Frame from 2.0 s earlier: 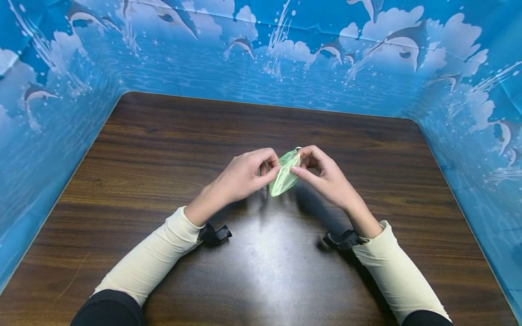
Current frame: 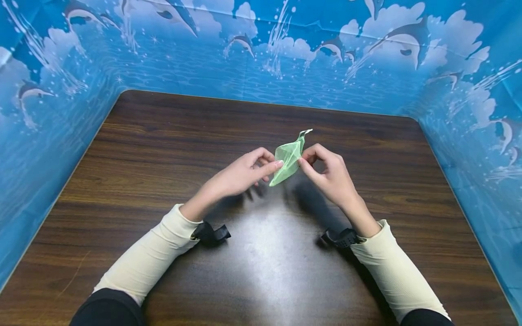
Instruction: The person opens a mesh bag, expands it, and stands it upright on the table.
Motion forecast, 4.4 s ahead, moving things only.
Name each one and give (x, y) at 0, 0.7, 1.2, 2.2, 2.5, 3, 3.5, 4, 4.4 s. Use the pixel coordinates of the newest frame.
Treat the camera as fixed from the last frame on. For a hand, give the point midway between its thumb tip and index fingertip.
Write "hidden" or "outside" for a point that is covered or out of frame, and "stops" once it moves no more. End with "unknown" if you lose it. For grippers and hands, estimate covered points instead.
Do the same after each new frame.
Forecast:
green mesh drawstring bag: (289, 159) (288, 166) (289, 164) (292, 162) (290, 168) (285, 157) (283, 164) (283, 170) (286, 168)
right hand: (294, 162) (288, 164) (285, 164) (288, 170) (283, 178) (290, 172) (284, 169) (282, 165) (292, 168)

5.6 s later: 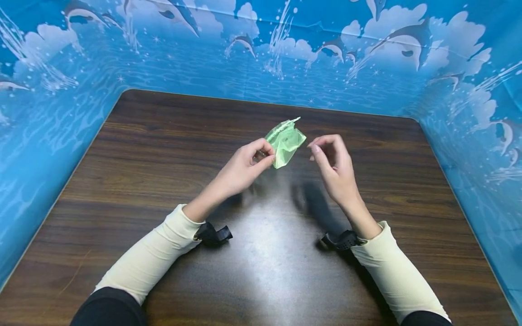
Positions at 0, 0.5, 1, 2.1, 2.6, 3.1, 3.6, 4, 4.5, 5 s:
green mesh drawstring bag: (285, 142) (292, 153) (292, 162) (288, 171) (286, 167) (286, 162) (276, 158) (287, 150) (282, 153) (283, 154)
left hand: (271, 160) (273, 168) (281, 167) (271, 164) (270, 164) (271, 164) (273, 171) (261, 164) (267, 170) (270, 174)

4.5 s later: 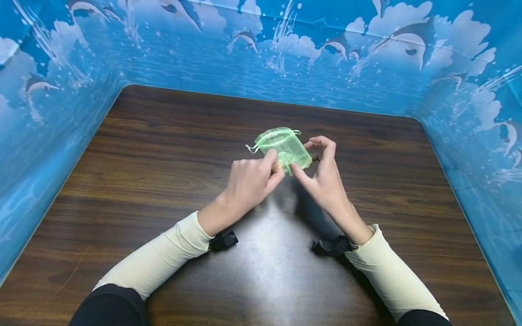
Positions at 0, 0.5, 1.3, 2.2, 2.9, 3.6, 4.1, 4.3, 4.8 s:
green mesh drawstring bag: (284, 149) (285, 151) (295, 149) (287, 150) (296, 150) (293, 151) (290, 150) (294, 147) (300, 141)
left hand: (268, 166) (272, 170) (269, 165) (260, 149) (269, 142) (267, 149) (267, 147) (264, 153) (272, 161)
right hand: (295, 153) (306, 155) (307, 152) (298, 157) (303, 153) (307, 149) (295, 156) (299, 155) (307, 146)

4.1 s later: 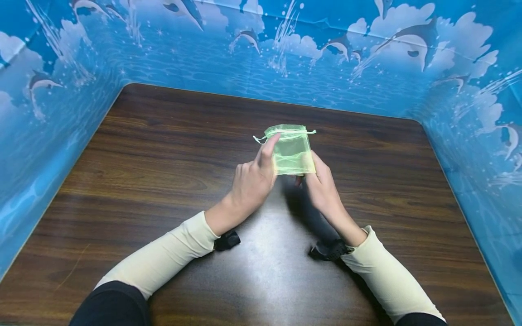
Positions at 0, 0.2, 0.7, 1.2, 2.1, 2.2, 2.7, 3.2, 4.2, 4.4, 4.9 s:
green mesh drawstring bag: (291, 150) (295, 148) (301, 142) (305, 141) (312, 152) (311, 153) (303, 145) (301, 148) (296, 143) (301, 149) (303, 148)
left hand: (268, 147) (265, 153) (272, 161) (278, 150) (272, 160) (270, 160) (261, 159) (268, 163) (269, 155) (271, 159) (270, 160)
right hand: (296, 156) (300, 156) (307, 146) (310, 144) (295, 164) (293, 166) (299, 162) (298, 161) (299, 154) (297, 152) (301, 158)

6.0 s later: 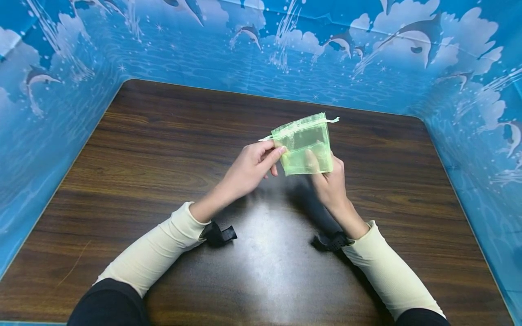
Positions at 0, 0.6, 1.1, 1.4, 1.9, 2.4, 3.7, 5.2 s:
left hand: (280, 152) (283, 149) (278, 151) (269, 153) (265, 148) (270, 158) (266, 147) (266, 138)
right hand: (301, 153) (292, 155) (292, 156) (300, 150) (295, 159) (299, 153) (315, 159) (308, 173)

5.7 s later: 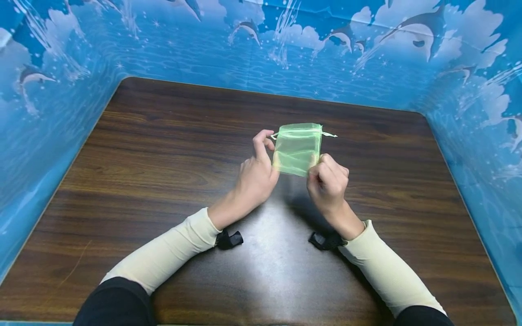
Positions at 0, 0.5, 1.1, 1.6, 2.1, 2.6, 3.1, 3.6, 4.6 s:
green mesh drawstring bag: (297, 149) (310, 142) (312, 138) (308, 132) (316, 139) (316, 141) (314, 142) (306, 137) (297, 143)
left hand: (268, 141) (277, 161) (276, 153) (277, 153) (275, 158) (277, 163) (274, 162) (271, 162) (264, 164)
right hand: (312, 169) (324, 159) (323, 151) (317, 136) (323, 147) (326, 147) (322, 147) (315, 147) (291, 163)

